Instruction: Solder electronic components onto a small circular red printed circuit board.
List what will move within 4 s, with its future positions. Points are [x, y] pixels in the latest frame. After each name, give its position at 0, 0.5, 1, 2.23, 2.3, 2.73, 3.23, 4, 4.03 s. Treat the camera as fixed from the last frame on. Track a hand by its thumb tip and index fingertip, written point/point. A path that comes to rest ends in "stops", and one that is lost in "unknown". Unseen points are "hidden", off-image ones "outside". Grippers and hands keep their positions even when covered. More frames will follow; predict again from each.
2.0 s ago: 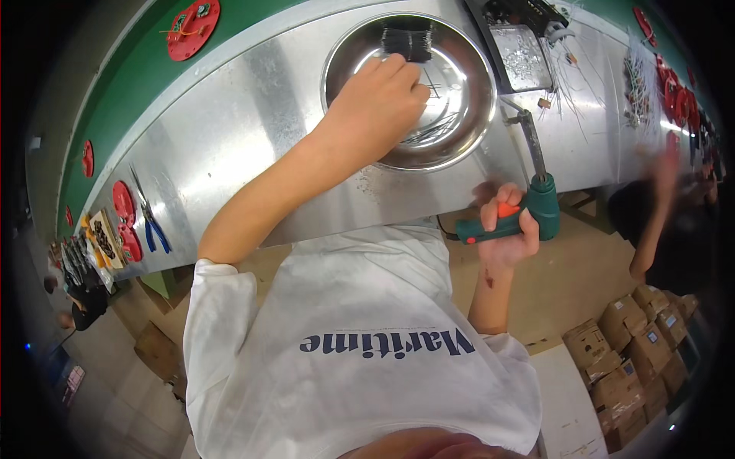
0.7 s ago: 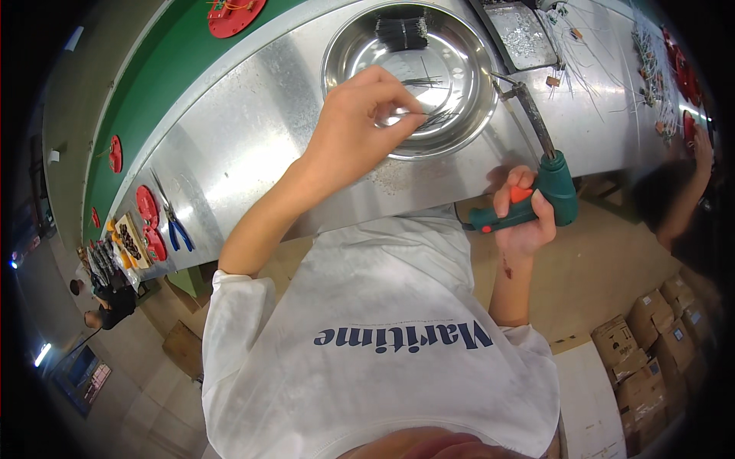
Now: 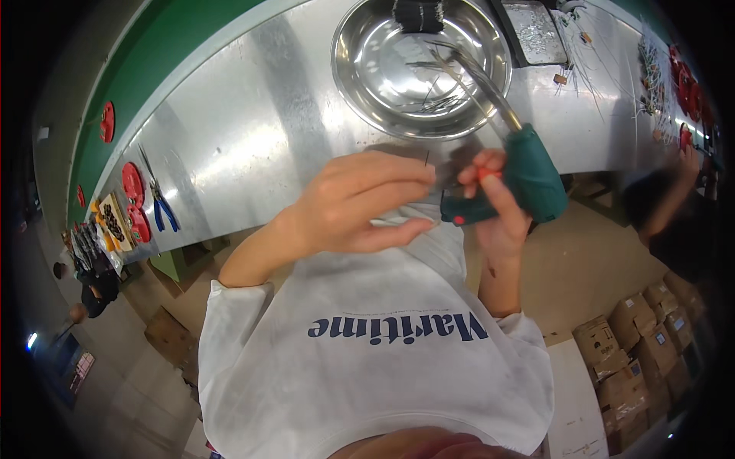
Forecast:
green soldering gun: [532, 174] [479, 154] [501, 143] [434, 157] [420, 155] [374, 141] stops
red disc with circuit board: [108, 122] [108, 122] [101, 121] [258, 186] [260, 184] [263, 174] stops
short thin black wire: [427, 160] hidden hidden hidden hidden [328, 207] [337, 222] hidden hidden
left hand: [422, 213]/[422, 187] [393, 232]/[387, 209] [131, 97]/[119, 114] [308, 202]/[308, 184] [311, 198]/[313, 183] [322, 201]/[322, 190] [330, 200]/[329, 188] stops
right hand: [491, 181]/[491, 159] [418, 184]/[431, 137] [448, 165]/[467, 133] [388, 196]/[394, 153] [378, 194]/[383, 152] [336, 184]/[338, 150] [341, 184]/[343, 149] [341, 180]/[341, 155] [342, 180]/[341, 155]

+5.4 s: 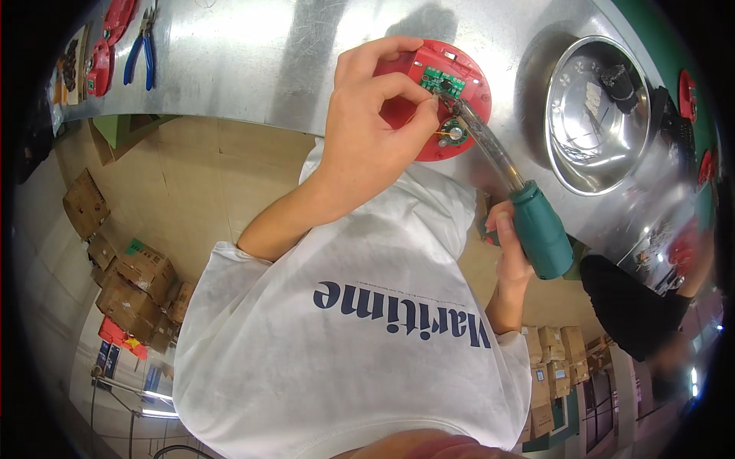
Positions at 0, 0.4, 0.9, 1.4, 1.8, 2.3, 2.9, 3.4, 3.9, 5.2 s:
green soldering gun: [539, 229] [567, 247] [587, 253] [580, 249] [580, 250] [576, 244] [581, 240] [575, 206] [552, 183] [563, 184]
red disc with circuit board: [434, 100] [440, 98] [460, 104] [478, 104] hidden hidden hidden hidden hidden hidden
short thin black wire: hidden hidden hidden hidden hidden hidden [557, 197] [513, 189] [478, 156] hidden
left hand: [427, 105]/[426, 100] [427, 105]/[425, 102] [420, 103]/[418, 101] [404, 69]/[444, 35] [551, 88]/[561, 75] [554, 122]/[563, 122] [546, 198]/[548, 192] [484, 193]/[515, 187] [452, 156]/[462, 152] [440, 126]/[443, 109]
right hand: [502, 217]/[501, 207] [540, 245]/[543, 211] [570, 249]/[568, 227] [564, 246]/[563, 227] [566, 247]/[564, 226] [564, 241]/[561, 220] [551, 218]/[566, 205] [518, 194]/[546, 175] [485, 175]/[514, 152] [500, 165]/[537, 145]

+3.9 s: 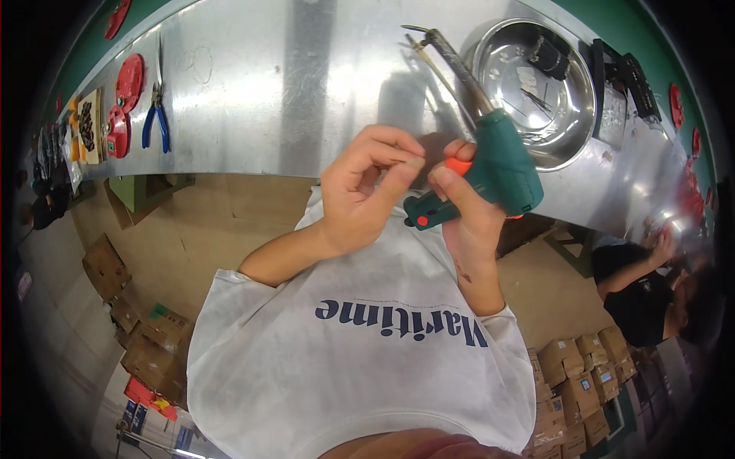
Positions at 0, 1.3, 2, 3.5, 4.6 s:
green soldering gun: [505, 165] [517, 164] [563, 197] [476, 151] [474, 149]
red disc with circuit board: [117, 17] [117, 17] outside [351, 134] [349, 135]
left hand: [404, 166]/[411, 159] [396, 147]/[395, 133] outside [379, 178]/[388, 165] [393, 183]/[396, 173]
right hand: [443, 177]/[463, 150] [458, 166]/[484, 138] [506, 184]/[536, 165] [411, 168]/[431, 141] [423, 170]/[432, 142]

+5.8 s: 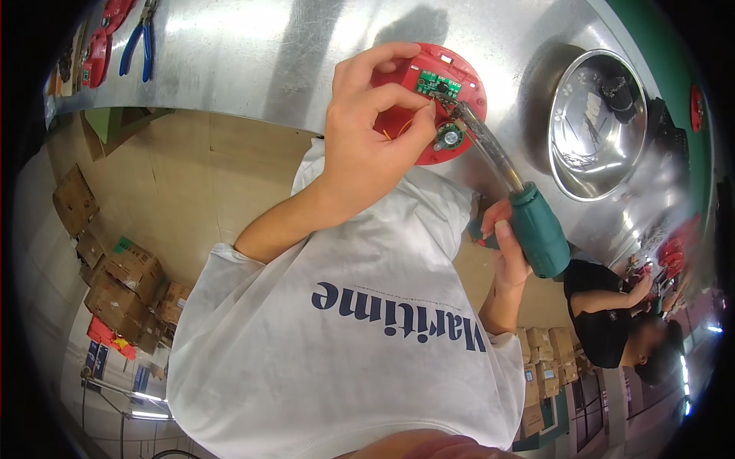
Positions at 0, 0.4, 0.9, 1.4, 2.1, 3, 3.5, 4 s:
green soldering gun: [536, 229] [534, 231] [553, 238] [575, 254] [582, 264] [576, 256] stops
red disc with circuit board: [430, 103] [430, 103] [433, 104] [436, 104] [508, 123] hidden hidden hidden
left hand: [427, 112]/[427, 108] [425, 111]/[426, 109] [424, 109]/[425, 107] [421, 111]/[417, 108] [397, 91]/[440, 51] [554, 120]/[563, 121] [542, 108]/[550, 115] [564, 159]/[569, 154]
right hand: [498, 225]/[496, 211] [495, 220]/[495, 208] [519, 237]/[520, 207] [555, 250]/[556, 225] [567, 260]/[567, 241] [564, 253]/[562, 235] [564, 251]/[561, 233] [563, 241]/[563, 225]

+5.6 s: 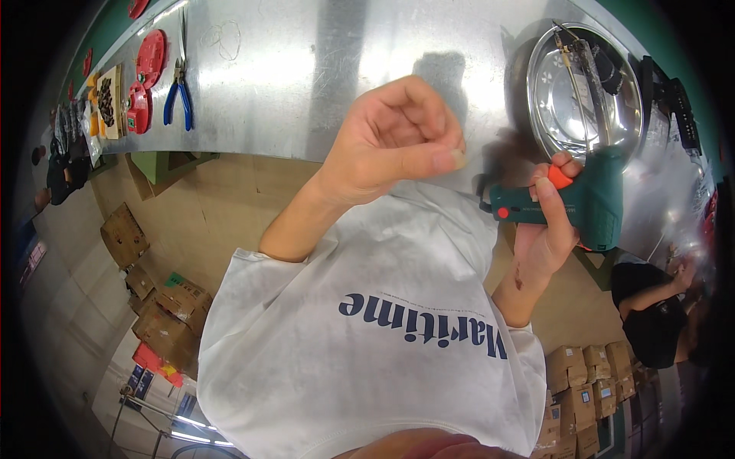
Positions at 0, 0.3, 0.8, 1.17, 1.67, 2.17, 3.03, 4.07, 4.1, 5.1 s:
green soldering gun: [596, 200] [596, 198] [595, 195] [594, 195] [593, 193] [593, 193] [596, 195] [602, 223] [604, 224] [597, 218]
red disc with circuit board: [139, 6] [139, 6] [139, 6] [139, 6] [139, 6] [139, 6] [139, 6] [139, 6] hidden [437, 81]
left hand: [448, 159]/[430, 125] [446, 158]/[426, 99] [448, 148]/[418, 85] [437, 142]/[410, 112] [436, 154]/[405, 140] [446, 161]/[426, 115] [436, 105]/[422, 88] unknown
right hand: [538, 182]/[573, 163] [541, 183]/[575, 163] [538, 180]/[571, 159] [541, 182]/[570, 158] [540, 180]/[572, 154] [541, 180]/[571, 157] [545, 182]/[576, 157] [557, 202]/[584, 180] [559, 206]/[587, 185] [545, 205]/[576, 183]

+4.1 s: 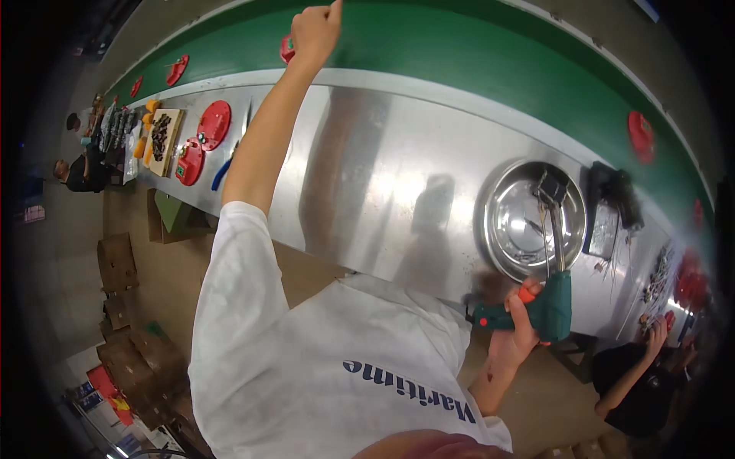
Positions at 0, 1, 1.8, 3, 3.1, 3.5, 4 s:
green soldering gun: [552, 308] [545, 304] [496, 274] [477, 264] [477, 264] [475, 263] [504, 313]
red disc with circuit board: [289, 48] [420, 213] [415, 242] stops
left hand: [340, 9]/[334, 18] [399, 204]/[426, 180] [406, 270]/[411, 265] [411, 283]/[415, 277] [410, 283]/[415, 277] [412, 280]/[417, 270] [407, 250]/[410, 246]
right hand: [513, 300]/[536, 280] [500, 301]/[526, 280] [444, 283]/[466, 260] [434, 278]/[446, 256] [435, 277]/[445, 256] [434, 275]/[444, 255] [474, 311]/[477, 296]

